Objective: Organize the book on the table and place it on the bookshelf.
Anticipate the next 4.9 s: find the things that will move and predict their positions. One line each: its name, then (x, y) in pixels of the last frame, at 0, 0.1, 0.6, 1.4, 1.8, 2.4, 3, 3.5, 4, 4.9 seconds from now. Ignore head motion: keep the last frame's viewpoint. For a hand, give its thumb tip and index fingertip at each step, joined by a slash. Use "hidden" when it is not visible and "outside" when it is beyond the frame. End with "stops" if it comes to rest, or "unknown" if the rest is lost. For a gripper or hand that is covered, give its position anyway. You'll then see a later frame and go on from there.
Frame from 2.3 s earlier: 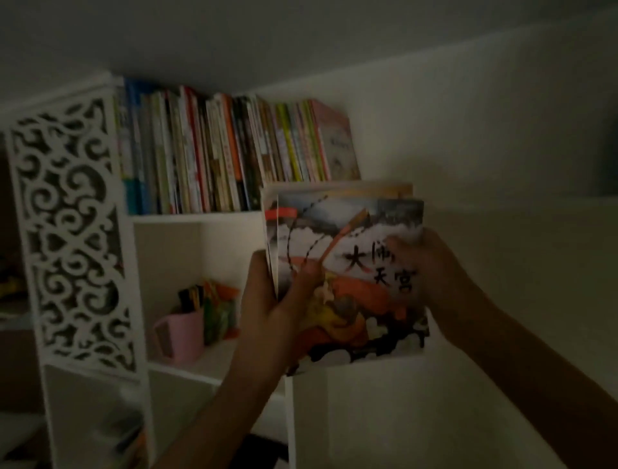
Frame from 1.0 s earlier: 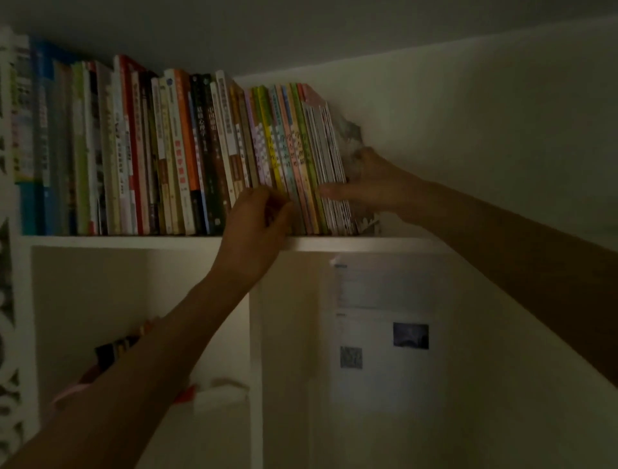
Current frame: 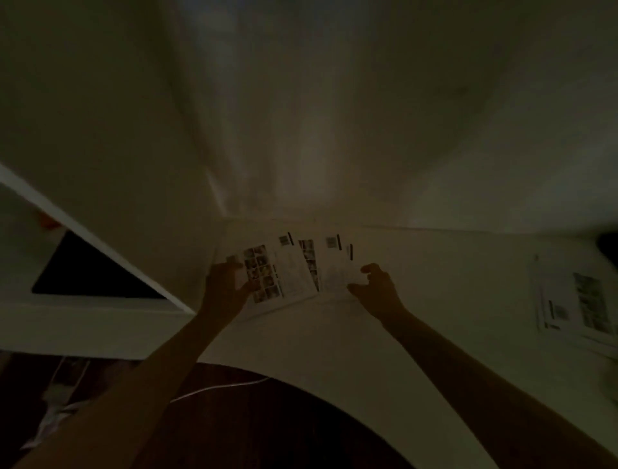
stack of picture books with zodiac cover: (293, 271) (294, 272) (300, 281) (489, 304) (469, 307) (417, 292) (406, 295) (399, 272) (382, 280) (372, 277)
picture books with Butterfly Lovers cover: (579, 305) (579, 305) (579, 305) (579, 305) (579, 305) (524, 316) (503, 344) (452, 305) (429, 312) (449, 331)
left hand: (254, 283)/(241, 268) (256, 278)/(232, 262) (277, 267)/(251, 253) (476, 276)/(478, 289) (451, 295)/(435, 278) (402, 283)/(390, 269) (388, 285)/(380, 275) (391, 256)/(403, 272) (389, 296)/(372, 275) (377, 292)/(355, 275)
right hand: (348, 283)/(361, 270) (341, 274)/(361, 263) (328, 266)/(332, 272) (506, 331)/(493, 321) (555, 319)/(578, 309) (525, 303)/(555, 292) (542, 323)/(544, 320) (433, 324)/(423, 304) (486, 322)/(497, 323) (504, 342)/(507, 333)

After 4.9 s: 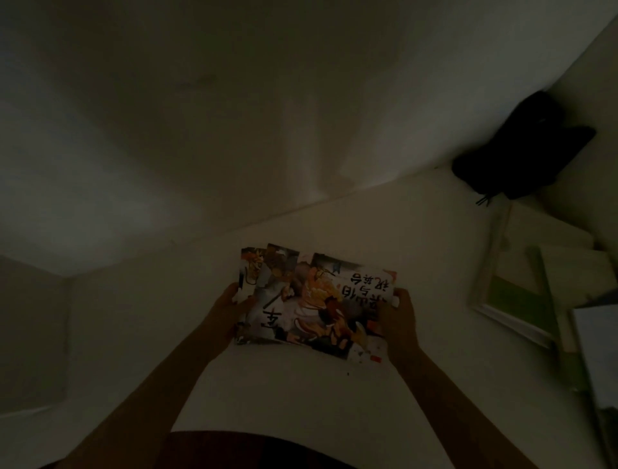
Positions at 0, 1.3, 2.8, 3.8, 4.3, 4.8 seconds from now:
stack of picture books with zodiac cover: (251, 280) (259, 291) hidden hidden hidden hidden
picture books with Butterfly Lovers cover: (333, 308) (298, 339) (432, 370) (512, 418) (364, 382) (429, 394)
tall white book with yellow emblem and dark photo: (601, 367) (601, 367) (601, 367) outside (437, 349) (442, 379)
bird encyclopedia with purple back: (616, 298) (616, 298) (616, 298) (616, 298) (616, 298) outside
left hand: (256, 297)/(237, 283) (270, 321)/(259, 295) (416, 352)/(395, 310) (469, 387)/(427, 335) (325, 349)/(320, 323) (394, 363)/(385, 335)
right hand: (379, 300)/(380, 290) (358, 331)/(376, 328) (456, 362)/(470, 349) outside (502, 382)/(501, 350) (599, 400)/outside

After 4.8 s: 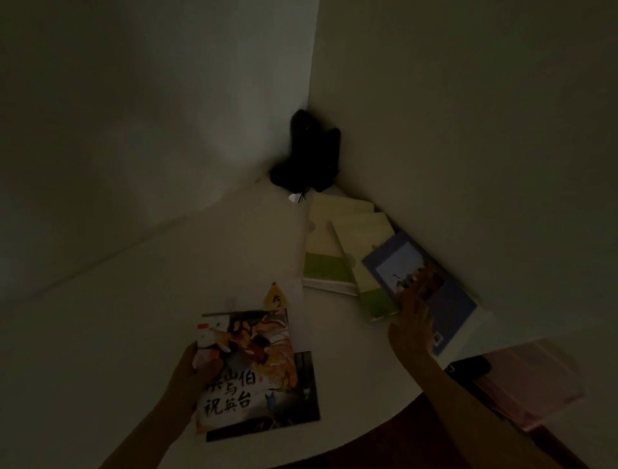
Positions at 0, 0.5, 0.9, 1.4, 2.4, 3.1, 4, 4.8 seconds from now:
picture books with Butterfly Lovers cover: (246, 367) (261, 370) (260, 409) hidden hidden hidden hidden hidden
tall white book with yellow emblem and dark photo: (280, 353) (268, 308) (268, 308) hidden hidden hidden hidden hidden
bird encyclopedia with purple back: (422, 290) (395, 250) (270, 324) (272, 341) (374, 323) stops
cream and green book (Dawn Blossoms): (365, 256) (365, 256) (365, 256) (376, 260) (318, 261) (240, 361) (225, 359) (225, 359)
cream and green book (Journey to the West): (326, 242) (326, 242) (326, 242) (326, 242) (326, 242) (326, 242) (337, 219) (274, 352)
left hand: (222, 355)/(215, 334) (241, 363)/(212, 350) (236, 333)/(233, 329) (271, 300)/(265, 306) (300, 244)/(302, 245) (231, 329)/(204, 315) (339, 268)/(325, 228) (194, 392)/(191, 412)
right hand: (396, 318)/(412, 291) (421, 291)/(427, 270) (319, 328)/(307, 316) (354, 289)/(377, 264) (365, 237)/(356, 231) (329, 291)/(331, 299) (356, 227)/(373, 230) (294, 335)/(299, 308)

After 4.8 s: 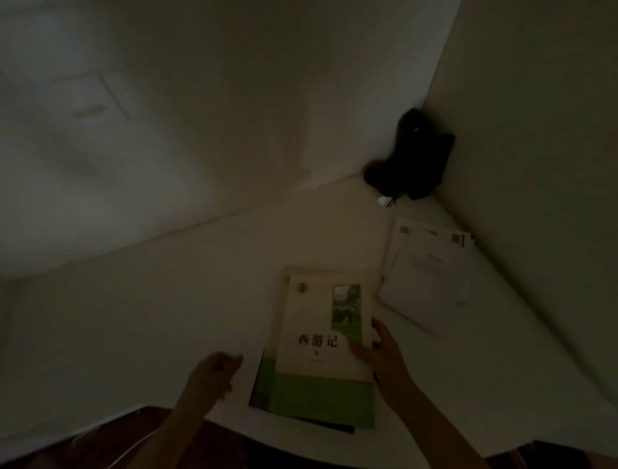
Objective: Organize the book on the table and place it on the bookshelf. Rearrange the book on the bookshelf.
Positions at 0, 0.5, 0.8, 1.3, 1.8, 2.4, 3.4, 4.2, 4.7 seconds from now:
bird encyclopedia with purple back: (259, 387) (252, 390) (229, 412) outside hidden hidden hidden hidden hidden
cream and green book (Dawn Blossoms): (273, 334) (329, 276) (329, 272) (190, 162) hidden hidden hidden hidden hidden
cream and green book (Journey to the West): (323, 350) (321, 356) (316, 365) (211, 298) outside hidden hidden hidden hidden
left hand: (246, 359)/(240, 374) (303, 315)/(287, 328) (284, 344)/(270, 336) (44, 370)/(31, 347) unknown
right hand: (346, 342)/(358, 316) (325, 320)/(356, 347) (319, 345)/(338, 363) (131, 348)/(174, 316) unknown

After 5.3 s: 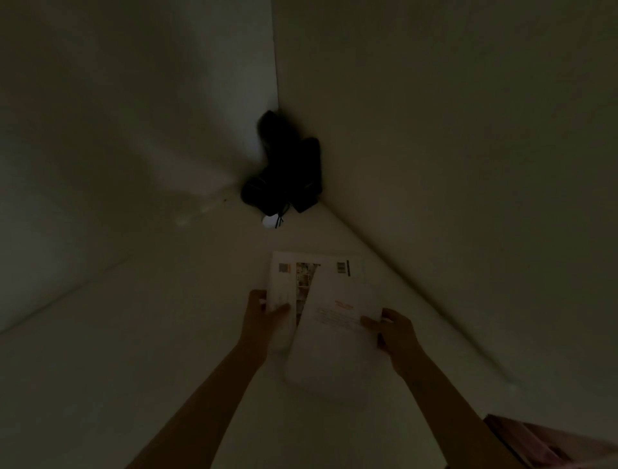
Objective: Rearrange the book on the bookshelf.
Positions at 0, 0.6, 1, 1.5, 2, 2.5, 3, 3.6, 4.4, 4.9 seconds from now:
white book with red deer: (336, 334) (374, 334) (280, 369) (158, 417) (132, 432) stops
stack of picture books with carp cover: (304, 285) (277, 334) (219, 399) (219, 399) (235, 371) (234, 383) outside outside outside outside
left hand: (287, 306)/(273, 300) (241, 334)/(233, 324) (263, 338)/(273, 340) (143, 419)/(141, 405) (254, 363)/(229, 331) (244, 366)/(238, 335) (136, 339)/(216, 335) (218, 408)/(213, 380) (218, 394)/(203, 363) (193, 334)/(202, 347)
right hand: (359, 320)/(366, 312) (384, 300)/(394, 278) (282, 318)/(292, 303) (314, 328)/(341, 310) (303, 313)/(326, 306) (280, 338)/(297, 319) (273, 346)/(256, 329) (283, 359)/(283, 327) (280, 364)/(283, 338) (266, 347)/(278, 322)

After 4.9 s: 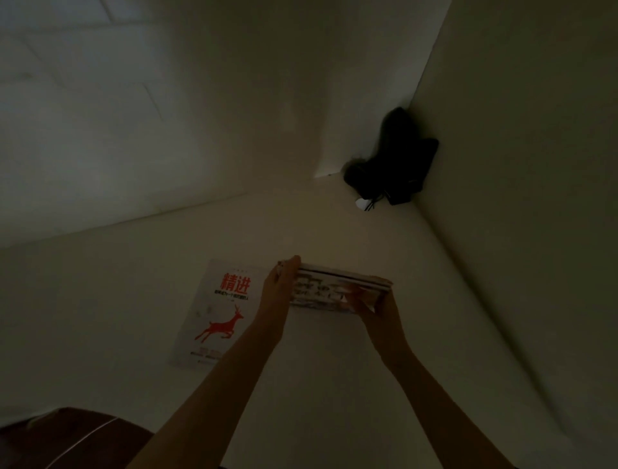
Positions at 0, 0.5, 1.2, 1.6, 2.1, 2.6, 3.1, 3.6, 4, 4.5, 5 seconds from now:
white book with red deer: (222, 315) (222, 315) (230, 283) (66, 211) hidden hidden hidden hidden hidden hidden hidden
stack of picture books with carp cover: (333, 290) (235, 330) (197, 354) (51, 356) hidden hidden hidden hidden hidden hidden hidden
left hand: (296, 256)/(300, 268) (213, 303)/(208, 299) (194, 329)/(197, 315) outside unknown
right hand: (347, 290)/(358, 279) (262, 310)/(268, 298) (222, 336)/(248, 331) (92, 341)/(122, 293) unknown

